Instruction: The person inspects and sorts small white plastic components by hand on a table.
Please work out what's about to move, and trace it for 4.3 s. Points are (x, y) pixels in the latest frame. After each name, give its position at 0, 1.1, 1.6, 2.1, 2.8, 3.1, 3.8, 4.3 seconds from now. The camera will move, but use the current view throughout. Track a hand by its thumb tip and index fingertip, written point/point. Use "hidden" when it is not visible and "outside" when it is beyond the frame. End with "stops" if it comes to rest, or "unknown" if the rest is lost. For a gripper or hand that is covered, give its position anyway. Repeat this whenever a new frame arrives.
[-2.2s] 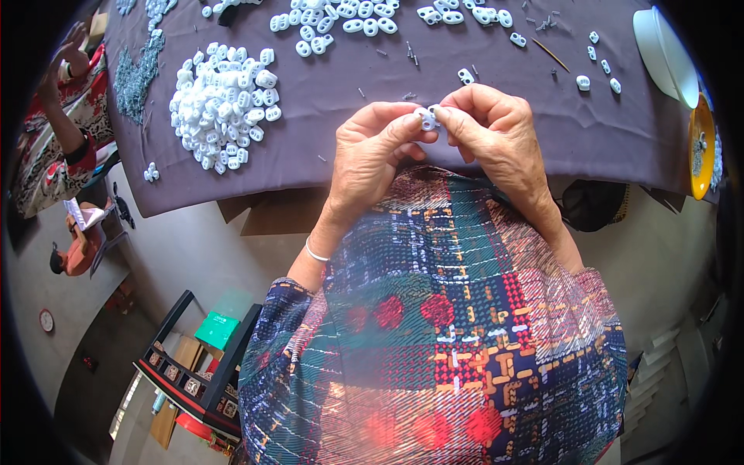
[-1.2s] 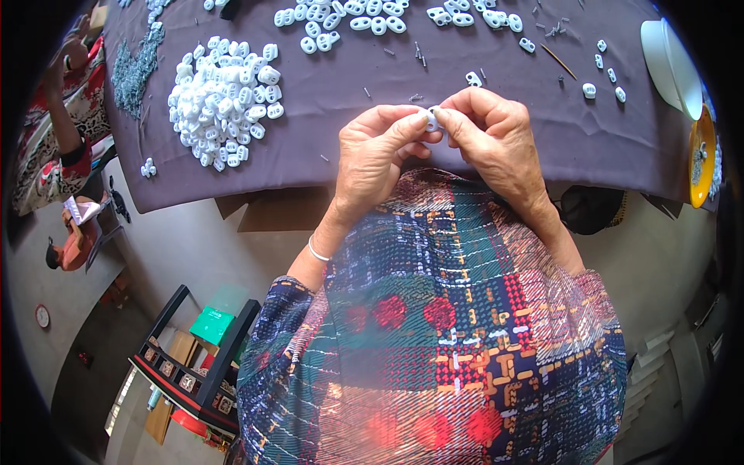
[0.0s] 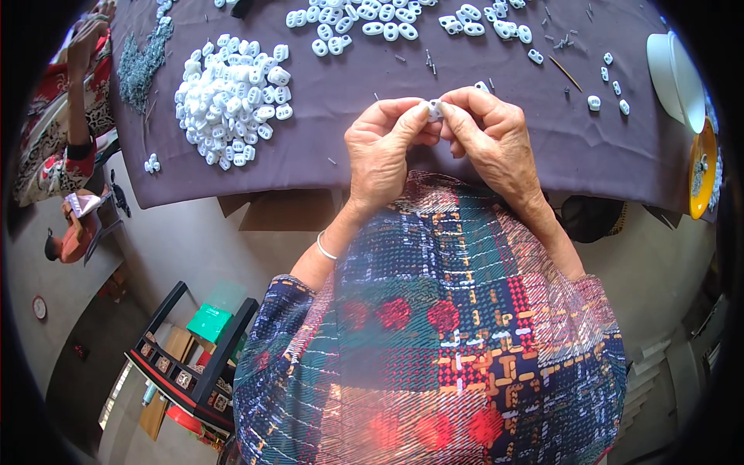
white oval two-hole plastic shell: (434, 112) (439, 116) (437, 118) (436, 109) (439, 113) (436, 113) (307, 75) (279, 52)
left hand: (419, 107)/(422, 103) (427, 112)/(428, 106) (427, 114)/(427, 107) (420, 106)/(420, 98) (421, 105)/(424, 107) (417, 104)/(420, 106) (306, 78)/(302, 69) (337, 70)/(328, 56)
right hand: (443, 111)/(438, 112) (450, 110)/(451, 111) (446, 113)/(448, 115) (437, 120)/(445, 111) (439, 121)/(448, 115) (436, 120)/(438, 108) (458, 66)/(454, 49) (408, 28)/(396, 16)

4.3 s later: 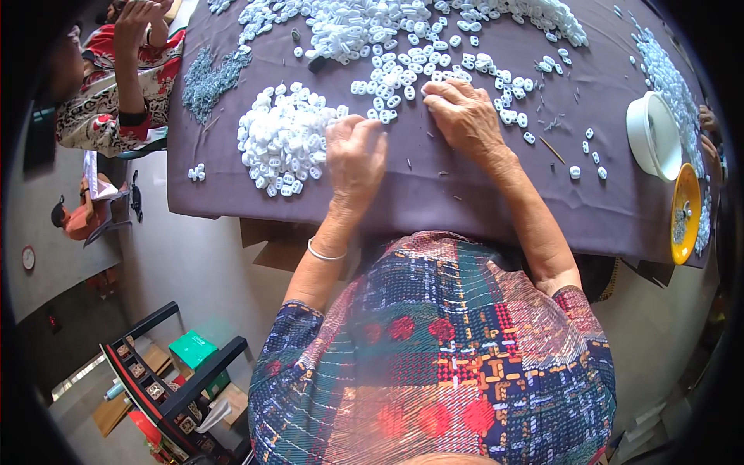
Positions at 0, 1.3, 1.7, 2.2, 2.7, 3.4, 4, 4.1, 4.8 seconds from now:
white oval two-hole plastic shell: hidden (400, 111) (412, 121) (439, 162) (443, 171) (415, 142) (410, 138) stops
small white plastic insert: hidden hidden (435, 111) (438, 151) (467, 146) (494, 163) (486, 169) (486, 168) (458, 167)
bunch of white oval plastic shells: (448, 79) (451, 96) (455, 108) stops
left hand: (379, 137)/(375, 124) (394, 120)/(387, 109) (405, 126)/(403, 121) (429, 155)/(434, 161) (444, 171)/(439, 170) (413, 146)/(410, 135) (433, 180)/(430, 170) (433, 177)/(432, 168) (438, 168)/(434, 159)
right hand: (436, 112)/(429, 101) (464, 115)/(467, 97) (442, 132)/(439, 112) (442, 173)/(439, 147) (473, 143)/(466, 140) (498, 161)/(495, 156) (493, 168)/(491, 160) (494, 169)/(492, 161) (461, 165)/(462, 162)

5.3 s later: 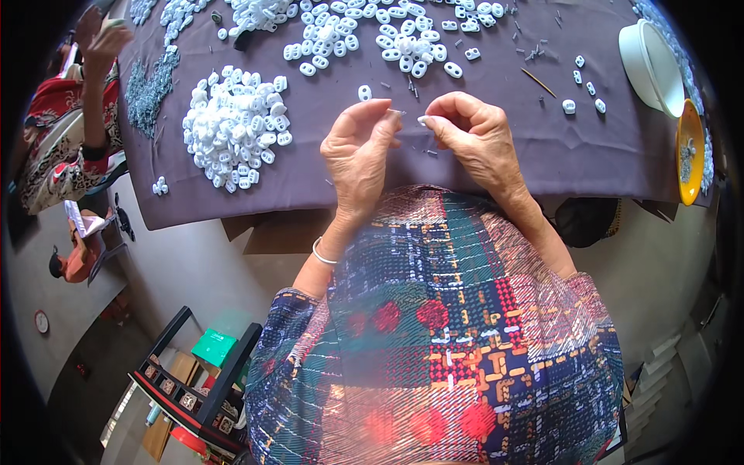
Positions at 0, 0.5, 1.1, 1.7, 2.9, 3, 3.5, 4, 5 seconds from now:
tiny metal spring: (400, 113) (394, 109) (416, 122) (417, 127) hidden hidden hidden (414, 132) (421, 134)
left hand: (396, 117)/(389, 104) (398, 115)/(392, 101) (410, 126)/(405, 106) (411, 130)/(406, 110) (412, 134)/(404, 114) (411, 134)/(404, 114) (412, 133)/(405, 114) (414, 139)/(405, 121) (414, 139)/(417, 134)
right hand: (427, 120)/(426, 115) (424, 112)/(424, 105) (435, 116)/(431, 113) (432, 122)/(428, 118) (437, 123)/(432, 124) (436, 123)/(430, 124) (429, 126)/(426, 126) (431, 131)/(427, 135) (430, 133)/(426, 135)

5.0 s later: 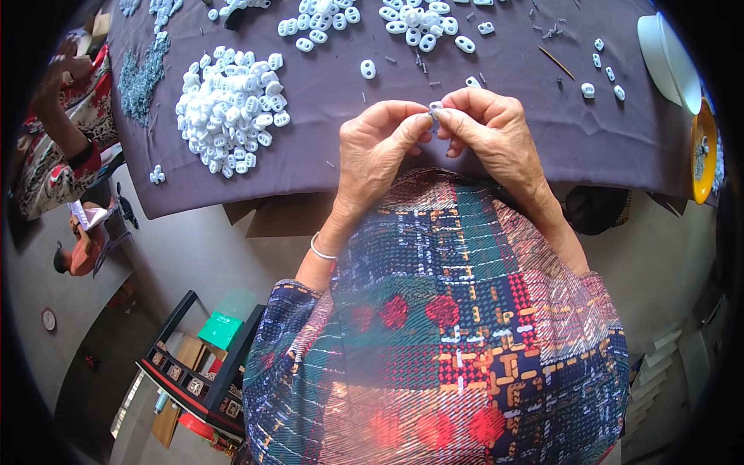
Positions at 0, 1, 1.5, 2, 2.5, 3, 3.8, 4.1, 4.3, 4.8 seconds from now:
white oval two-hole plastic shell: (367, 69) (367, 69) (367, 69) (367, 69) (369, 67) (395, 86) (420, 129) (418, 123) (417, 119) (414, 109)
small white plastic insert: (436, 108) (439, 103) (436, 105) (435, 104) (460, 87) (467, 85) (451, 105) (444, 107) (445, 105) (452, 95)
tiny metal spring: (430, 113) (432, 109) (437, 103) (443, 97) (448, 90) (455, 87) (439, 107) (440, 105) (440, 103) (441, 98)
left hand: (423, 117)/(426, 113) (429, 115)/(426, 105) (427, 112)/(428, 107) (426, 110)/(426, 106) (367, 71)/(348, 63) (395, 84)/(394, 75) (417, 111)/(425, 102) (432, 115)/(432, 109) (435, 113)/(432, 108) (407, 103)/(418, 96)
right hand: (440, 111)/(436, 113) (445, 105)/(441, 110) (443, 108)/(438, 109) (439, 106)/(437, 110) (465, 91)/(459, 91) (471, 88)/(465, 88) (457, 108)/(453, 109) (451, 110)/(448, 111) (448, 108)/(446, 112) (456, 98)/(452, 100)

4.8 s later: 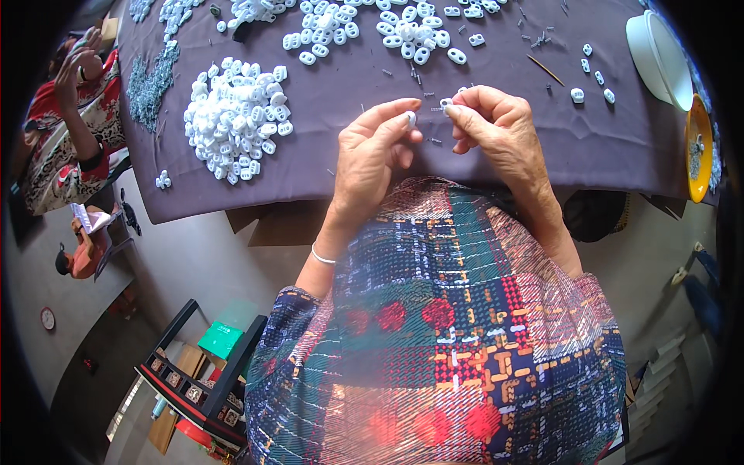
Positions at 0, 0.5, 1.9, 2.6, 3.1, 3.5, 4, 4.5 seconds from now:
white oval two-hole plastic shell: (410, 119) (417, 121) (422, 131) (424, 132) (426, 129) (418, 116) stops
small white plastic insert: (446, 105) (441, 114) (432, 124) (431, 124) (428, 123) (421, 111) (421, 109) hidden
left hand: (404, 113)/(414, 106) (403, 119)/(414, 106) (409, 127)/(416, 118) (413, 130)/(418, 121) (416, 127)/(419, 120) (407, 114)/(411, 109) stops
right hand: (449, 107)/(446, 110) (445, 116)/(444, 118) (436, 127)/(439, 128) (436, 127)/(437, 132) (431, 127)/(434, 134) (428, 120)/(431, 119) (428, 115)/(429, 116) (428, 116)/(436, 120)

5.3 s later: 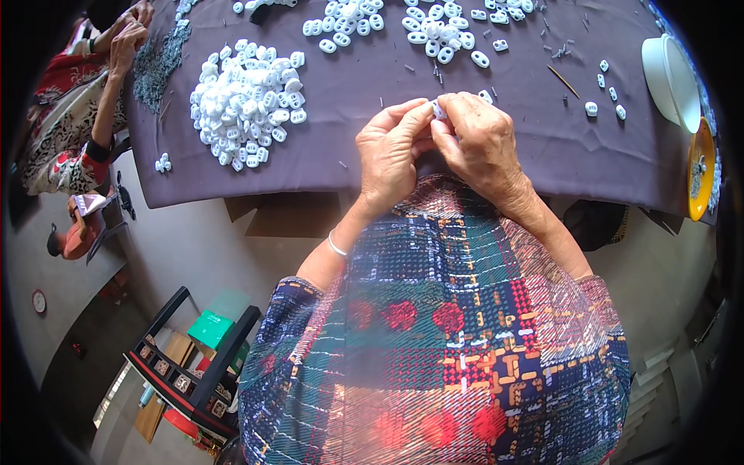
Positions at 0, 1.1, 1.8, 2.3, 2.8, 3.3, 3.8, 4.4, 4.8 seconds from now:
left hand: (422, 107)/(422, 101) (424, 108)/(428, 109) (420, 107)/(424, 106) (417, 105)/(421, 103) (425, 109)/(431, 105) (428, 120)/(428, 112) (428, 117)/(419, 101) (440, 121)/(434, 115) (443, 125)/(435, 120)
right hand: (438, 124)/(447, 116) (440, 121)/(454, 121) (436, 125)/(442, 119) (438, 122)/(448, 112) (446, 110)/(444, 108) (462, 104)/(460, 110) (462, 105)/(463, 111) (459, 111)/(455, 114) (457, 114)/(455, 120)

